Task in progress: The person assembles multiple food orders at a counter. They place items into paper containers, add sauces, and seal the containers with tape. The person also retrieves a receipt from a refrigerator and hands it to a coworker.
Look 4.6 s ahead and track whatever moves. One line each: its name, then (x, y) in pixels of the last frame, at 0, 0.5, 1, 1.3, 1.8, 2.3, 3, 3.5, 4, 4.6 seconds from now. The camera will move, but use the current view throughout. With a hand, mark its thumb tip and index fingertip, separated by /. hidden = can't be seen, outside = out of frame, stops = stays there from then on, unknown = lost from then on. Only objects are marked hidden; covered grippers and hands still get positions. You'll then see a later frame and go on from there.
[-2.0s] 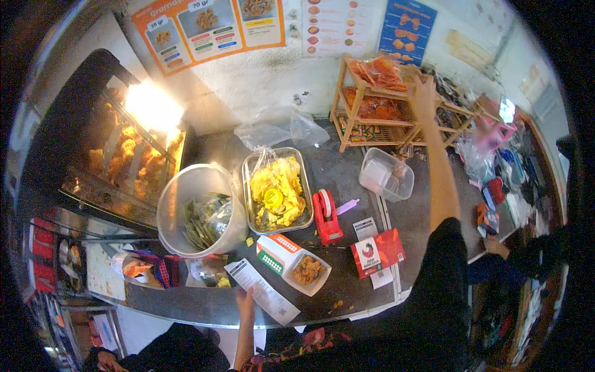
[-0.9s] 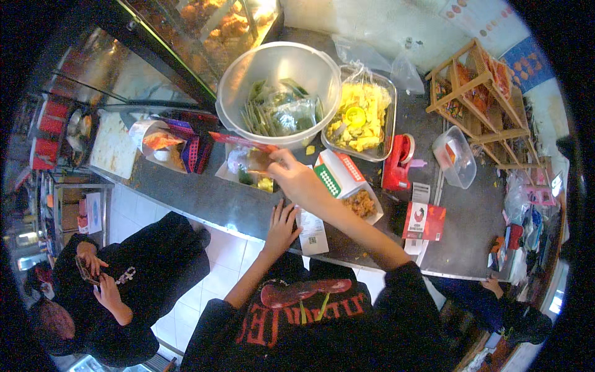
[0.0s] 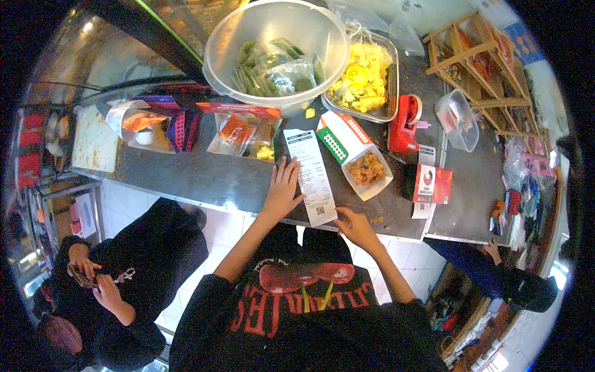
red takeaway box: (242, 131) (243, 130) (234, 147) (241, 163) (247, 161) (238, 163) hidden hidden hidden hidden
red tape dispenser: (404, 124) (404, 124) (404, 124) (404, 124) (404, 124) (404, 124) (404, 124) (408, 119) (420, 141) (417, 141)
left hand: (303, 197)/(297, 164) (226, 120)/(205, 112) (205, 157)/(189, 145) (207, 166)/(197, 151) (217, 182)/(210, 163) (209, 181)/(209, 168) unknown
right hand: (334, 224)/(336, 221) (338, 227)/(339, 227) (250, 134)/(276, 117) (279, 146)/(272, 125) (278, 165)/(276, 144) (252, 165)/(271, 144) (388, 149)/(400, 141) (409, 129)/(407, 136) (417, 140)/(418, 148) (414, 145)/(420, 151)

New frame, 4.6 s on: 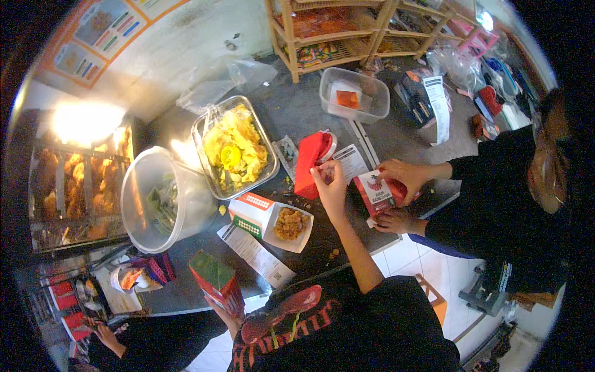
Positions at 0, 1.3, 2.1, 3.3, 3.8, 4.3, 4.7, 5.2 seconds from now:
red takeaway box: hidden hidden (223, 288) (225, 274) (214, 275) stops
red tape dispenser: (313, 163) (289, 152) (289, 154) (302, 146) (299, 150) (304, 148) (298, 147) (298, 147)
right hand: (313, 169)/(323, 169) (295, 170)/(301, 159) (294, 177)/(296, 160) (309, 170)/(312, 146) (306, 145)/(320, 132) (295, 132)/(299, 126) (298, 137)/(304, 121) (297, 138)/(307, 119)

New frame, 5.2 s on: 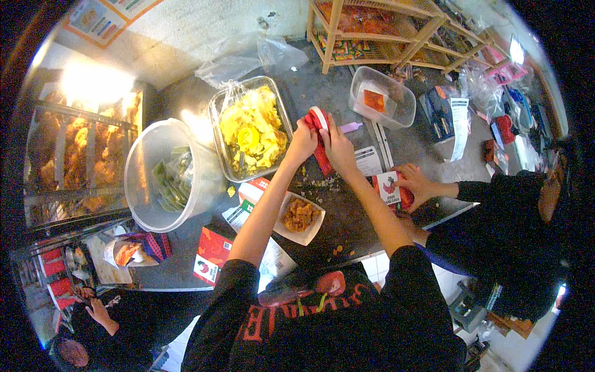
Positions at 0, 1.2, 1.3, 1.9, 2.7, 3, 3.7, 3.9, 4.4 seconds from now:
small white fried chicken box: (286, 211) (294, 224) (296, 226) (294, 233) (296, 232) (297, 233) (290, 229) stops
left hand: (313, 129)/(305, 120) (268, 230)/(263, 220) (270, 232)/(267, 221) (282, 244)/(271, 235) (282, 244)/(283, 242) (283, 244)/(284, 243) (277, 244)/(275, 236) (274, 242)/(267, 238) (278, 240)/(268, 235)
right hand: (321, 130)/(334, 113) (306, 205)/(300, 196) (312, 208)/(305, 200) (310, 232)/(316, 219) (308, 232)/(307, 232) (308, 233)/(306, 234) (306, 229)/(305, 231) (306, 230)/(312, 223) (308, 229)/(311, 214)

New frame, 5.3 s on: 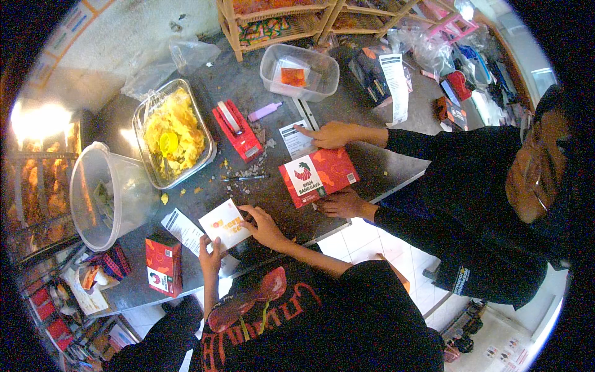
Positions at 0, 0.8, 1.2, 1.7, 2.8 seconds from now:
red takeaway box: (164, 267) (164, 267) (164, 267) (162, 256) (168, 214)
small white fried chicken box: (226, 225) (172, 251) (146, 275) (151, 272) (179, 224)
long paper receipt: (186, 232) (186, 232) (200, 243) (171, 272) (191, 237)
left hand: (217, 239)/(210, 235) (153, 260)/(162, 250) (138, 283)/(143, 276) (140, 281)/(146, 274) (166, 230)/(171, 230)
right hand: (242, 223)/(241, 207) (209, 241)/(202, 224) (210, 239)/(198, 220) (177, 263)/(160, 246) (186, 224)/(188, 193)

